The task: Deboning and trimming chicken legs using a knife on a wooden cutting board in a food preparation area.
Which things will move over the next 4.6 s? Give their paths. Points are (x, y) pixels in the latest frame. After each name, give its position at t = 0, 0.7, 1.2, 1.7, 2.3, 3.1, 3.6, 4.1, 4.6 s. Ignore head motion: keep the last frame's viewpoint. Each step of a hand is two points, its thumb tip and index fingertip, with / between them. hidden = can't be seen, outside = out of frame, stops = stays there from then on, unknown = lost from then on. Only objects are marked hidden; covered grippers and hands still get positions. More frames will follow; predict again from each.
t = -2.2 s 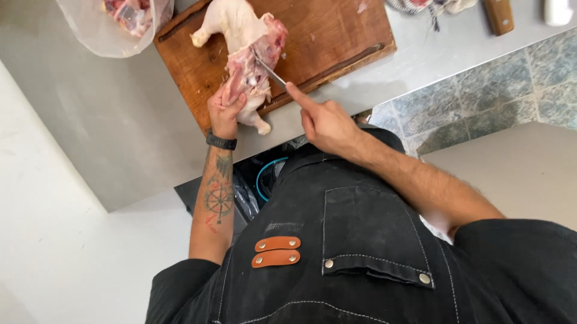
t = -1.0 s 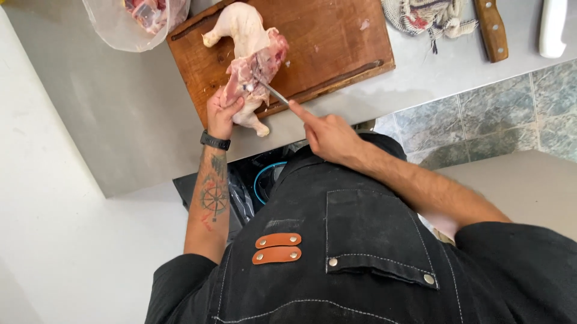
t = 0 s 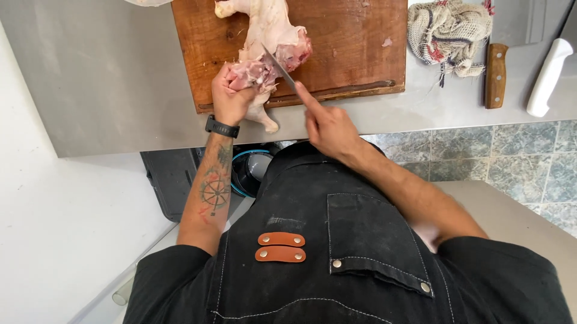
thin boning knife: (286, 76) (292, 94) (294, 78) (243, 73) (314, 91) (301, 75) (301, 81) (269, 87) (260, 82)
chicken leg quarter: (253, 86) (255, 84) (267, 93) (247, 94) (268, 92) (250, 87) (231, 78) (217, 88) (220, 86)
chicken leg with backbone: (273, 30) (273, 28) (275, 47) (257, 47) (274, 44) (260, 23) (238, 41) (232, 52) (224, 51)
left hand: (259, 88)/(251, 73) (255, 98)/(245, 69) (265, 101)/(272, 89) (258, 93)/(263, 101) (292, 102)/(262, 79) (242, 73)/(244, 55) (270, 71)/(239, 51) (238, 92)/(241, 92) (250, 89)/(242, 88)
right hand: (311, 115)/(296, 85) (320, 131)/(303, 105) (331, 111)/(309, 82) (285, 88)/(255, 71) (347, 119)/(326, 95) (324, 112)/(312, 88) (320, 111)/(311, 86) (298, 111)/(280, 93) (302, 105)/(269, 88)

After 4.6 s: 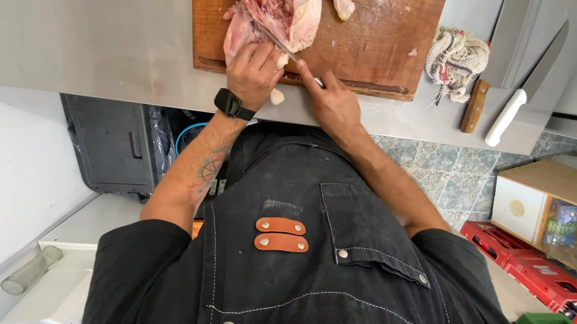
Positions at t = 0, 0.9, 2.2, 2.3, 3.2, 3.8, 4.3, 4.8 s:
thin boning knife: (288, 53) hidden (281, 27) (287, 28) (304, 63) (301, 72) (292, 48) (285, 50)
chicken leg quarter: (246, 43) (246, 37) (250, 33) (253, 31) (245, 38) stops
left hand: (277, 57)/(275, 55) (278, 56)/(271, 56) (284, 58)/(276, 54) (286, 58)/(276, 53) (276, 64)/(266, 60) (277, 83)/(265, 72) (279, 82)/(265, 69) (277, 84)/(259, 75)
right hand: (324, 91)/(301, 64) (343, 80)/(325, 56) (296, 69)/(288, 31) (327, 66)/(300, 37) (335, 91)/(318, 64) (336, 109)/(316, 80) (324, 90)/(304, 58) (329, 84)/(300, 53)

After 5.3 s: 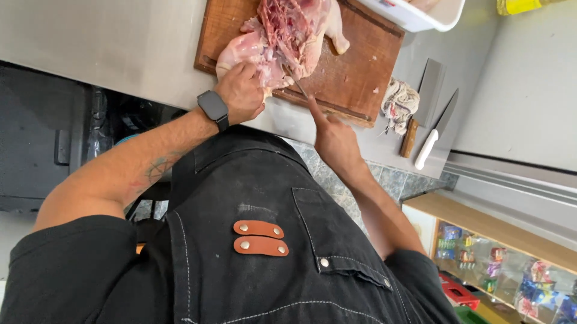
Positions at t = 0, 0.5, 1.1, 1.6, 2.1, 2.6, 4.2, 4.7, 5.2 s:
thin boning knife: (300, 87) (302, 97) (297, 57) (283, 73) (359, 95) (395, 87) (409, 70) (413, 71) (420, 73)
chicken leg quarter: (250, 59) (241, 57) (235, 66) (200, 68) outside outside hidden hidden outside
left hand: (266, 102)/(253, 96) (251, 101)/(236, 94) (224, 76)/(212, 78) (203, 56)/(199, 50) (332, 9)/outside outside unknown
right hand: (325, 129)/(309, 99) (329, 140)/(312, 103) (306, 102)/(300, 62) (297, 117)/(295, 88) (358, 130)/(366, 108) (392, 119)/(402, 97) (411, 102)/(414, 82) (414, 101)/(417, 80) (419, 104)/(425, 83)

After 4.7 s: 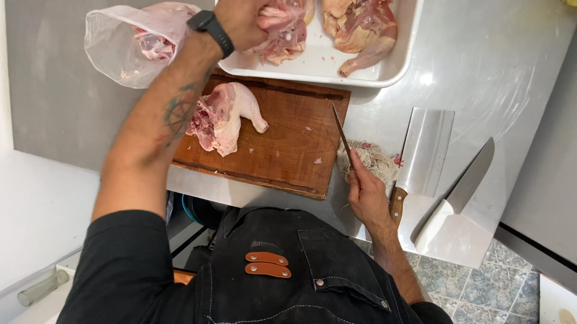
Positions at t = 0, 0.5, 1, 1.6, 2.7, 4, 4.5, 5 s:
thin boning knife: (344, 140) (350, 143) (344, 139) (241, 163) (228, 152) (235, 187) (197, 175) (271, 177)
chicken leg quarter: hidden (272, 15) (276, 39) stops
chicken leg with backbone: (223, 115) (223, 115) (223, 115) (225, 112) (213, 113) (208, 122) stops
small strip of chicken fat: hidden hidden hidden hidden hidden (182, 156) (99, 163) hidden
right hand: (353, 174)/(350, 150) (356, 179)/(356, 155) (348, 180)/(350, 153) (250, 193)/(246, 170) (243, 180)/(236, 158) (255, 218)/(243, 197) (216, 202)/(203, 180) (275, 210)/(278, 188)

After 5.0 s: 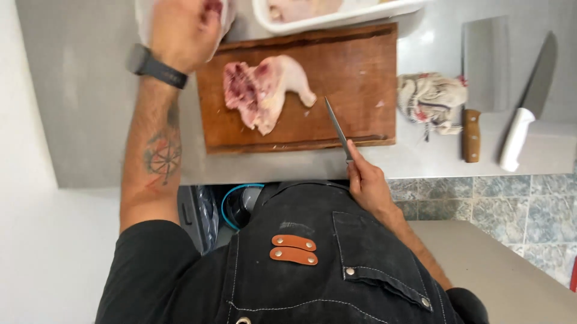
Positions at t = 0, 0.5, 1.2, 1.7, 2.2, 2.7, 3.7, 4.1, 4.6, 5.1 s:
thin boning knife: (340, 133) (388, 112) (422, 134) (378, 148) (350, 133) (373, 155) (349, 132) (365, 153) (316, 106) (353, 142)
chicken leg quarter: (293, 9) outside (373, 65) (357, 95) (354, 102) (350, 105) (355, 98) (354, 98) (358, 90) (358, 90)
flap of chicken skin: hidden hidden hidden (333, 114) (330, 119) (325, 118) (329, 119) (316, 117) (292, 140) (182, 30)
left hand: (211, 11)/(212, 11) (303, 18)/outside (334, 49)/(320, 83) (337, 126)/(331, 119) (332, 129)/(330, 125) (323, 127)/(321, 126) (327, 128)/(328, 126) (308, 126)/(310, 126) (289, 141)/(293, 139) (159, 28)/(173, 39)
right hand: (352, 167)/(350, 142) (391, 149)/(397, 123) (416, 168)/(428, 145) (383, 183)/(387, 158) (373, 167)/(361, 142) (411, 195)/(385, 164) (366, 172)/(354, 139) (393, 201)/(374, 163) (330, 142)/(323, 115) (361, 174)/(362, 147)

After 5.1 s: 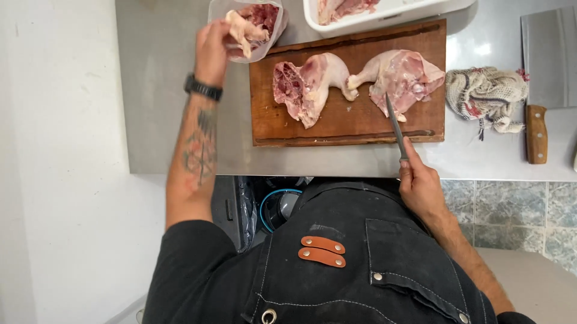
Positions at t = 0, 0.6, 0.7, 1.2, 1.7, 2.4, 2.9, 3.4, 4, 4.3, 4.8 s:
thin boning knife: (398, 133) (450, 136) (462, 132) (509, 103) (497, 95) (408, 120) (359, 100) (351, 101) (354, 105) (346, 111) (340, 118)
chicken leg quarter: (403, 78) (403, 80) (402, 84) outside outside hidden hidden hidden hidden hidden hidden
chicken leg with backbone: (308, 86) (308, 86) (308, 86) (308, 86) (308, 86) (325, 87) (321, 88) (320, 89) (323, 87) (323, 86) (323, 91)
left hand: (226, 26)/(236, 35) (387, 77)/(400, 44) (389, 90)/(387, 74) outside (279, 75)/(271, 76) (298, 96)/(303, 96) (314, 105)/(306, 68) (316, 102)/(303, 62) (315, 104)/(311, 72) (320, 112)/(308, 81) (323, 113)/(306, 85)
right hand: (405, 166)/(407, 138) (446, 171)/(456, 145) (456, 170)/(469, 145) (505, 141)/(519, 112) (502, 133)/(512, 102) (429, 154)/(420, 125) (382, 136)/(371, 109) (374, 135)/(362, 110) (374, 139)/(365, 112) (366, 141)/(357, 117) (360, 147)/(349, 121)

